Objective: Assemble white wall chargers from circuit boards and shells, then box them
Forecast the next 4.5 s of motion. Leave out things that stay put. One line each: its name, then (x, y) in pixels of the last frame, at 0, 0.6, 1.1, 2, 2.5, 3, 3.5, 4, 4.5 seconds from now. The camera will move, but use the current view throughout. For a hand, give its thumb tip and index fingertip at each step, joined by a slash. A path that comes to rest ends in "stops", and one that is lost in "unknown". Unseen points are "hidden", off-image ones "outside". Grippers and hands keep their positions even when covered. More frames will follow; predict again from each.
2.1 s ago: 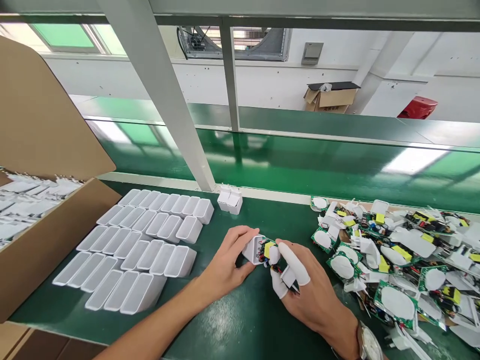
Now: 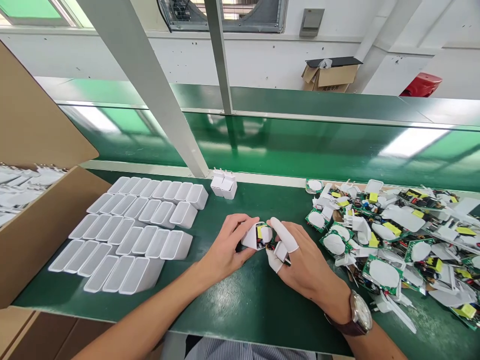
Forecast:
circuit board with plug cap: (264, 235) (263, 235) (263, 235) (258, 241) (258, 243) (250, 241) (247, 235) stops
left hand: (254, 244)/(260, 220) (250, 242)/(257, 220) (254, 243)/(258, 219) (254, 248)/(257, 223) (254, 249)/(259, 225) (248, 244)/(252, 212) (248, 255)/(226, 208) (243, 244)/(235, 209) (246, 242)/(241, 212)
right hand: (276, 247)/(270, 220) (277, 247)/(268, 220) (277, 248)/(269, 221) (276, 252)/(260, 230) (271, 255)/(258, 231) (263, 251)/(252, 236) (259, 248)/(244, 236) (259, 249)/(249, 235) (262, 247)/(249, 234)

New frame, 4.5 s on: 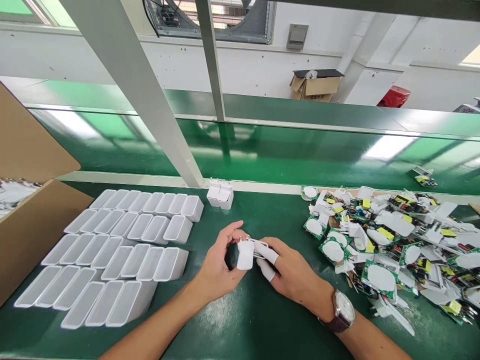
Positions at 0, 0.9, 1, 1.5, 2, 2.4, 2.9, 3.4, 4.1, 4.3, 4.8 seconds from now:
white charger shell: (257, 249) (263, 250) (260, 252) (266, 249) (268, 258) (261, 251) (233, 199) (237, 200) stops
circuit board with plug cap: (251, 249) (258, 240) (259, 235) (265, 251) (270, 260) (262, 252) hidden hidden hidden hidden hidden
white charger shell: (171, 264) (171, 264) (171, 264) (171, 264) (171, 264) (171, 264) (171, 264) (171, 264) (172, 264) (195, 284) (247, 260)
circuit board with plug cap: (310, 193) (310, 193) (310, 193) (310, 193) (310, 193) (310, 193) (310, 193) (310, 193) (308, 175) (296, 195) (269, 247)
circuit board with plug cap: (424, 178) (424, 178) (424, 178) (424, 178) (424, 178) (424, 178) (424, 178) (424, 178) (424, 178) (424, 178) (344, 169)
left hand: (247, 256)/(242, 224) (250, 260)/(254, 241) (247, 261)/(251, 237) (254, 268)/(264, 248) (269, 247)/(268, 246) (260, 247)/(261, 231) (226, 216)/(228, 194) (221, 206)/(222, 170) (176, 270)/(164, 275) (205, 280)/(197, 287) (249, 270)/(251, 267)
right hand: (264, 260)/(251, 247) (270, 243)/(257, 260) (269, 246)/(258, 252) (264, 257)/(264, 227) (257, 277)/(259, 231) (256, 268)/(257, 239) (237, 208)/(237, 201) (258, 217)/(257, 201) (305, 184)/(303, 173) (296, 199)/(288, 193) (311, 183)/(308, 177)

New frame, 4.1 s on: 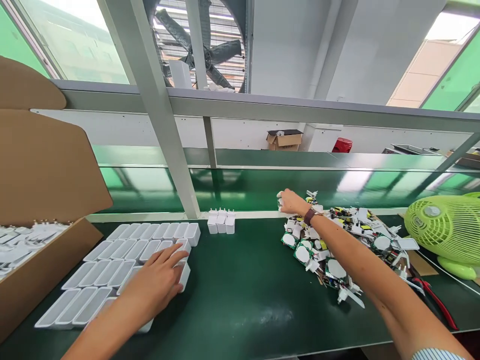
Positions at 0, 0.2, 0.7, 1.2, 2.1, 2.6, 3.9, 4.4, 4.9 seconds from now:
white charger shell: (181, 274) (202, 279) (239, 266) (238, 270) (237, 262) (237, 255) (240, 258) (243, 264) (245, 259)
circuit board with plug cap: (281, 201) (273, 215) (257, 260) (257, 260) (259, 262) (254, 258) (250, 256) (250, 259) (240, 261)
circuit board with plug cap: (311, 198) (311, 198) (296, 196) (284, 195) hidden hidden hidden hidden hidden
left hand: (184, 279)/(174, 285) (209, 276)/(202, 285) (241, 273)/(243, 273) (237, 274)/(244, 271) (239, 274)/(241, 268) (237, 269)/(235, 240) (242, 264)/(247, 241) (246, 274)/(249, 247) (240, 266)/(231, 233)
right hand: (279, 207)/(278, 200) (272, 216)/(267, 213) (284, 207)/(282, 203) (285, 200)/(287, 196) (274, 266)/(254, 258) (264, 264)/(254, 247) (258, 268)/(253, 245) (253, 277)/(251, 248) (256, 271)/(244, 260)

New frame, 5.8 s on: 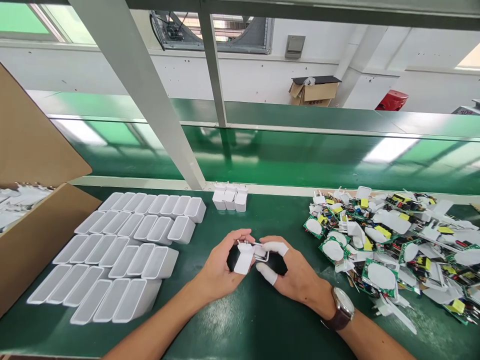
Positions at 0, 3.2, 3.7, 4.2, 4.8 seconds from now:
white charger shell: (260, 254) (251, 201) stops
white charger shell: (181, 230) (181, 230) (187, 227) (244, 239) (237, 246)
circuit board with plug cap: hidden (315, 218) (280, 260) (268, 240) (252, 237)
circuit board with white pad: (313, 227) (313, 227) (313, 227) (307, 216) (316, 230)
right hand: (264, 265)/(261, 247) (317, 225)/(312, 218) (288, 257)/(267, 248) (301, 237)/(292, 230) (257, 255)/(257, 226)

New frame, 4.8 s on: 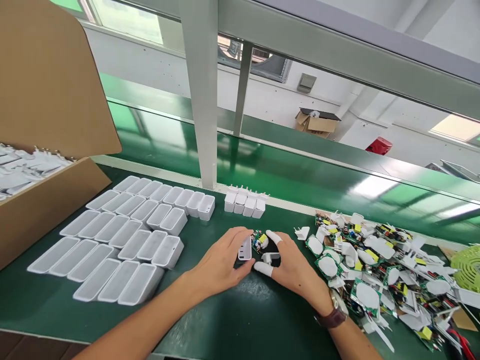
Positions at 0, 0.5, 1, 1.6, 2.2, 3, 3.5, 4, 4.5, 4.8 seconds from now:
circuit board with plug cap: (260, 241) (269, 238) (272, 247) (267, 246) stops
right hand: (261, 260)/(264, 232) (275, 248)/(274, 230) (277, 262)/(274, 243) stops

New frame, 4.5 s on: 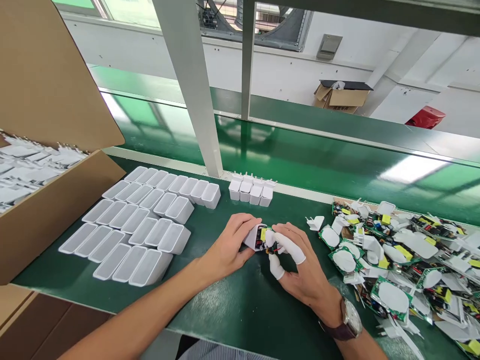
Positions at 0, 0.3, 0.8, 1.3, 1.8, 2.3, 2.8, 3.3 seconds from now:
white charger shell: (253, 238) (253, 238) (264, 242) (266, 245) (267, 248) (266, 243) stops
circuit board with plug cap: (266, 238) (267, 237) (269, 245) (266, 238) (263, 242) (260, 241) (256, 236) (271, 226)
left hand: (253, 242)/(263, 222) (254, 243)/(263, 222) (259, 254)/(269, 228) (256, 238)/(265, 225) (262, 256)/(251, 209) (261, 249)/(267, 227) (253, 242)/(256, 220) (268, 264)/(261, 218)
right hand: (279, 253)/(273, 233) (279, 253)/(273, 232) (287, 245)/(280, 228) (271, 256)/(266, 236) (271, 251)/(260, 239) (268, 252)/(258, 237) (267, 253)/(258, 238) (275, 239)/(265, 233)

